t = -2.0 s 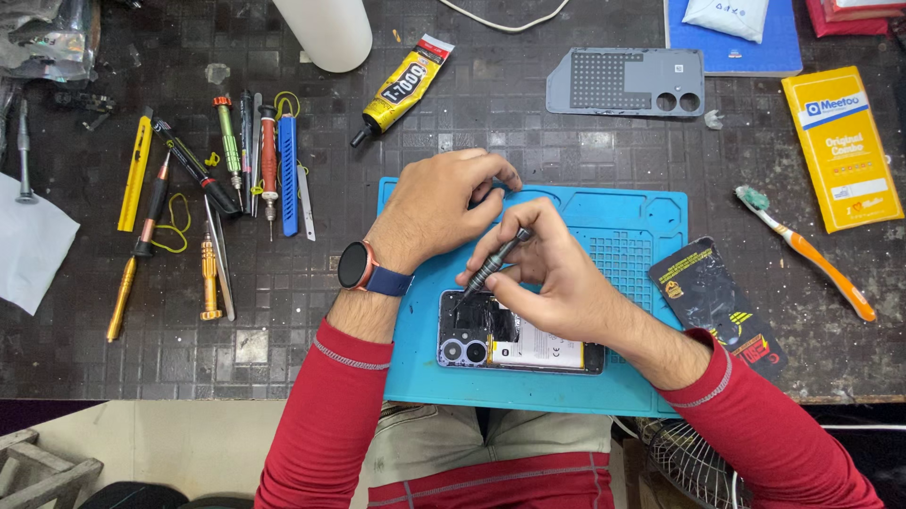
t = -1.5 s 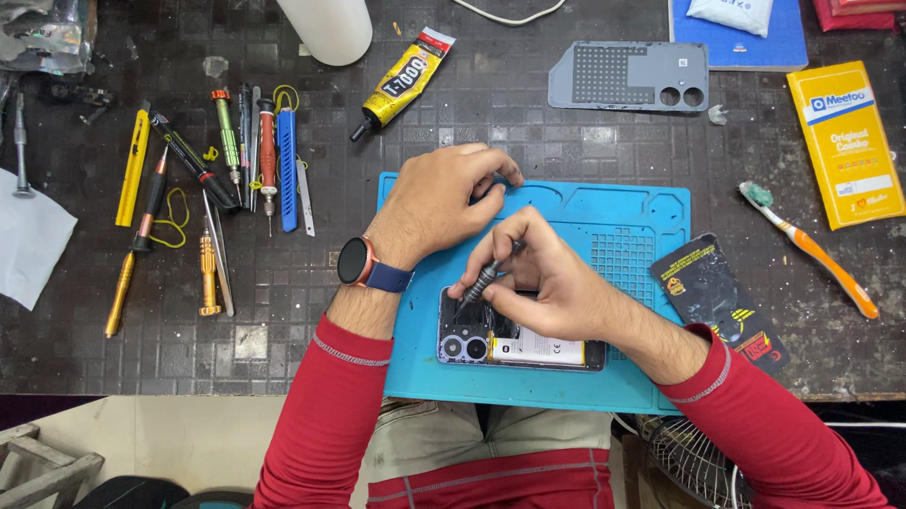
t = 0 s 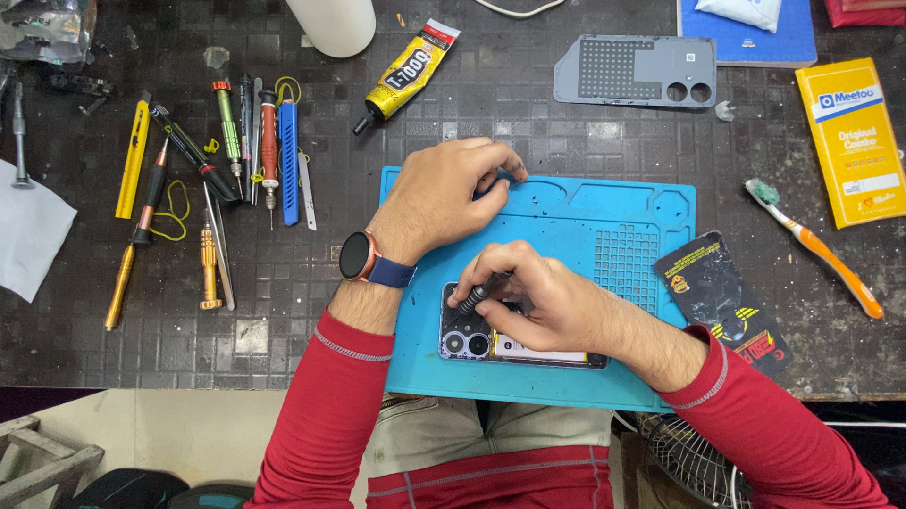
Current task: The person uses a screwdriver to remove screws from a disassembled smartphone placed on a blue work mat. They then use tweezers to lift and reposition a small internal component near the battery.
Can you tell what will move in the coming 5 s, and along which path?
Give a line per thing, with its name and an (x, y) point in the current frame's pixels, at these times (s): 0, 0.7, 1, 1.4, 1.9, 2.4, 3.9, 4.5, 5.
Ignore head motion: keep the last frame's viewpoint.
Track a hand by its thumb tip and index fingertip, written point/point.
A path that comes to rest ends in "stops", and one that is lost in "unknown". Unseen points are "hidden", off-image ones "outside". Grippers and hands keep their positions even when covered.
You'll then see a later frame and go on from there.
gray metal precision screwdriver: (478, 294) (466, 331) hidden hidden hidden hidden (464, 275) (542, 159) (547, 156)
right hand: (481, 308)/(480, 273) (454, 349)/(408, 361) (451, 327)/(399, 295) (499, 340)/(419, 311) (485, 349)/(407, 337) (464, 347)/(405, 351) (471, 296)/(434, 247) (542, 172)/(536, 104) (535, 176)/(553, 98)

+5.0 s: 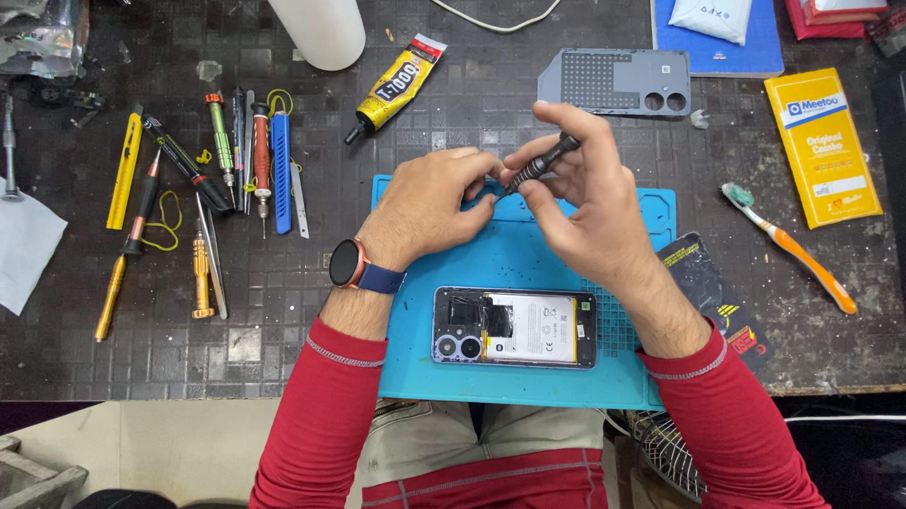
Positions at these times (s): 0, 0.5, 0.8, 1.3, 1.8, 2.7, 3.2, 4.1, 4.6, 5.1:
gray metal precision screwdriver: (537, 165) (470, 250) (471, 249) (470, 249) (471, 249) (472, 247) (471, 248) (469, 252) (455, 286) (450, 290)
right hand: (525, 185)/(541, 110) (461, 268)/(453, 209) (462, 264)/(458, 209) (462, 265)/(456, 209) (464, 267)/(457, 210) (464, 265)/(458, 209) (469, 262)/(461, 211) (469, 273)/(459, 218) (460, 317)/(412, 301) (446, 318)/(422, 292)

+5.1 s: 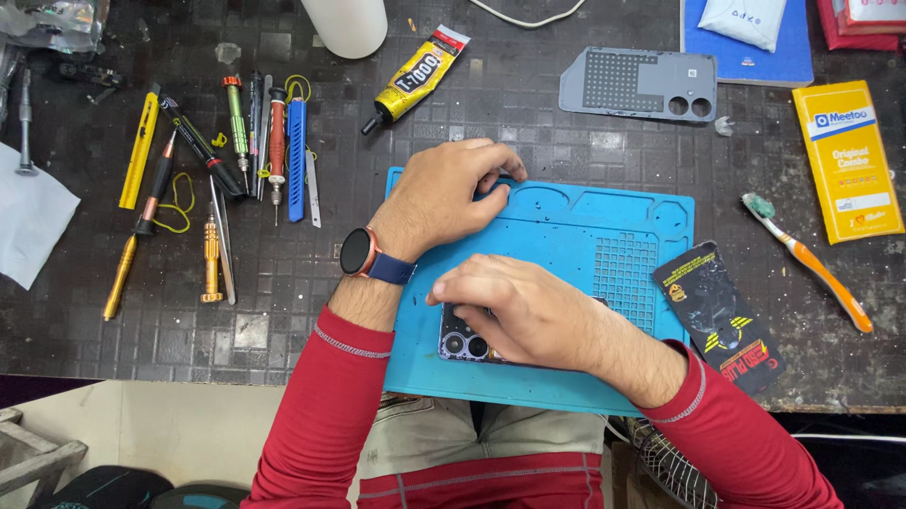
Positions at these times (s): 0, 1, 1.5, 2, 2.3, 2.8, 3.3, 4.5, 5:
gray metal precision screwdriver: (465, 286) (454, 295) (491, 300) hidden hidden hidden (475, 308) (451, 328) (451, 323)
left hand: (502, 193)/(516, 178) (501, 194)/(515, 177) (500, 194)/(514, 179) (502, 194)/(515, 179) (503, 193)/(517, 177) (500, 196)/(514, 178) (503, 194)/(515, 176) (526, 205)/(532, 194) (534, 197)/(529, 186)
right hand: (458, 315)/(437, 287) (475, 342)/(427, 311) (483, 355)/(425, 308) (501, 343)/(441, 299) (487, 335)/(437, 287) (466, 337)/(429, 330) (451, 349)/(413, 338) (460, 344)/(398, 365) (458, 343)/(401, 360)

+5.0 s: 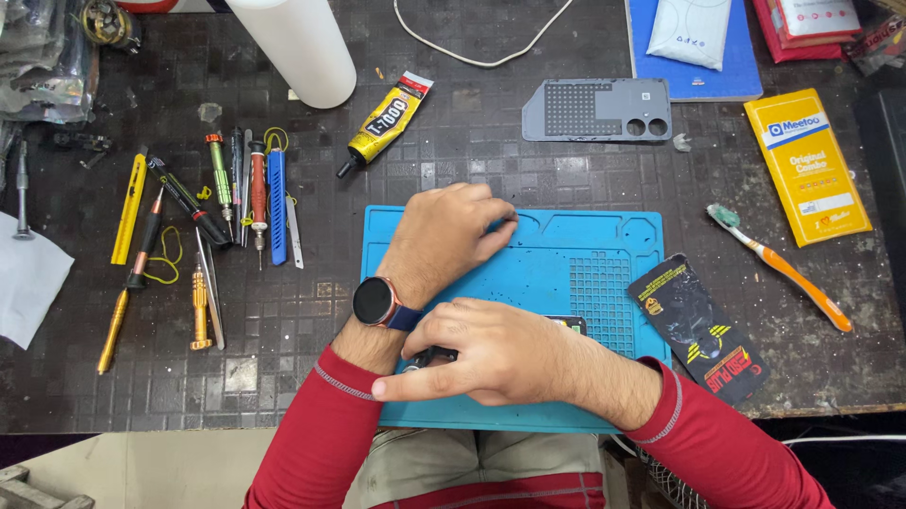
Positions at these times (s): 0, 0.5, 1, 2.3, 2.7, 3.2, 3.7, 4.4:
gray metal precision screwdriver: (433, 355) (509, 253) (586, 151) (558, 164) (546, 178) (556, 174) (561, 171) (521, 211)
left hand: (510, 225)/(505, 215) (491, 189)/(480, 201) (506, 216)/(497, 203) (499, 227)/(502, 201) (500, 226)/(497, 200) (503, 220)/(498, 204) (500, 220)/(496, 206) (496, 228)/(494, 199)
right hand: (443, 374)/(383, 396) (454, 338)/(417, 306) (570, 159)/(635, 90) (545, 172)/(590, 112) (553, 168)/(579, 126) (553, 171)/(588, 122) (554, 170)/(590, 123) (513, 234)/(539, 158)

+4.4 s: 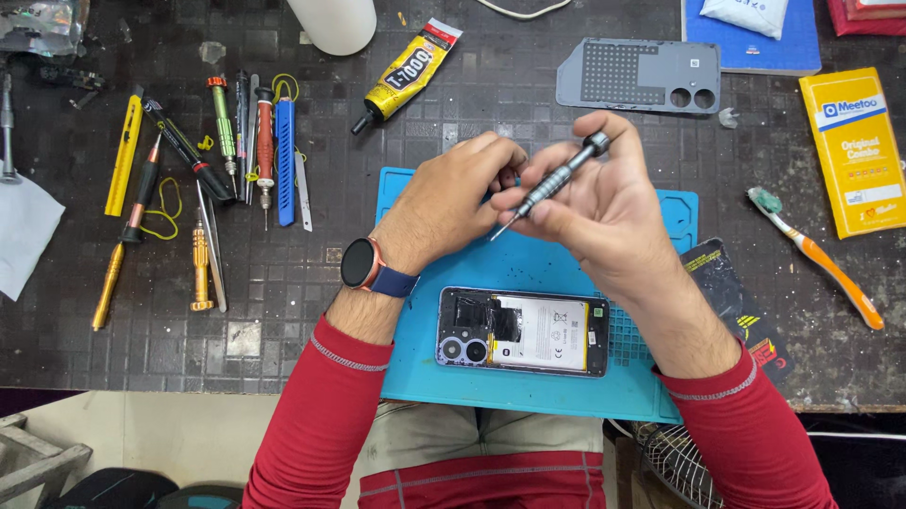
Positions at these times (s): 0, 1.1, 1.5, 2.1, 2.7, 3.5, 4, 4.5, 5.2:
gray metal precision screwdriver: (551, 184) (457, 295) (456, 293) (456, 296) (456, 294) (454, 362) hidden hidden hidden
left hand: (517, 200)/(518, 168) (511, 186)/(514, 166) (511, 185)/(514, 166) (511, 184)/(514, 167) (512, 184)/(515, 165) (509, 183)/(512, 165) (509, 185)/(511, 168) (508, 186)/(511, 169) (531, 218)/(528, 193)
right hand: (539, 208)/(576, 125) (449, 333)/(445, 264) (447, 332)/(438, 259) (448, 334)/(439, 262) (448, 334)/(441, 259) (452, 384)/(400, 391) (501, 420)/(401, 383) (493, 425)/(408, 392) (448, 392)/(392, 395)

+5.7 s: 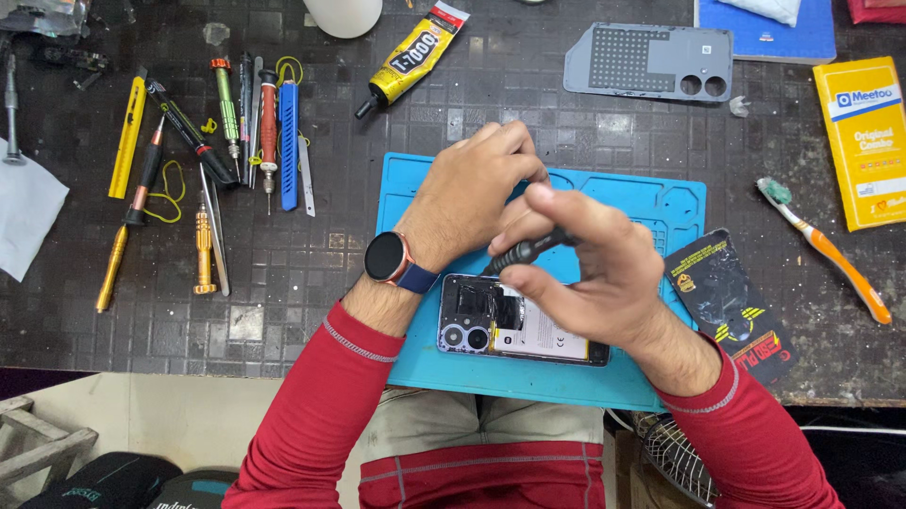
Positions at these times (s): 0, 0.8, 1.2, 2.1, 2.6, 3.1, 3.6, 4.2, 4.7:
gray metal precision screwdriver: (521, 253) (637, 171) (614, 188) (604, 182) (625, 168) (625, 172) (620, 173) (618, 177) (641, 181)
left hand: (545, 200)/(535, 184) (544, 148)/(539, 192) (549, 149)/(534, 178) (561, 162)/(535, 172) (559, 150)/(557, 163) (567, 166)/(571, 154) (566, 171)/(564, 160) (568, 172)/(566, 163) (515, 117)/(535, 127)
right hand: (506, 276)/(536, 190) (587, 160)/(603, 143) (559, 184)/(568, 168) (558, 186)/(573, 184) (584, 167)/(593, 165) (584, 162)/(600, 161) (583, 165)/(599, 161) (601, 174)/(609, 166) (643, 189)/(631, 193)

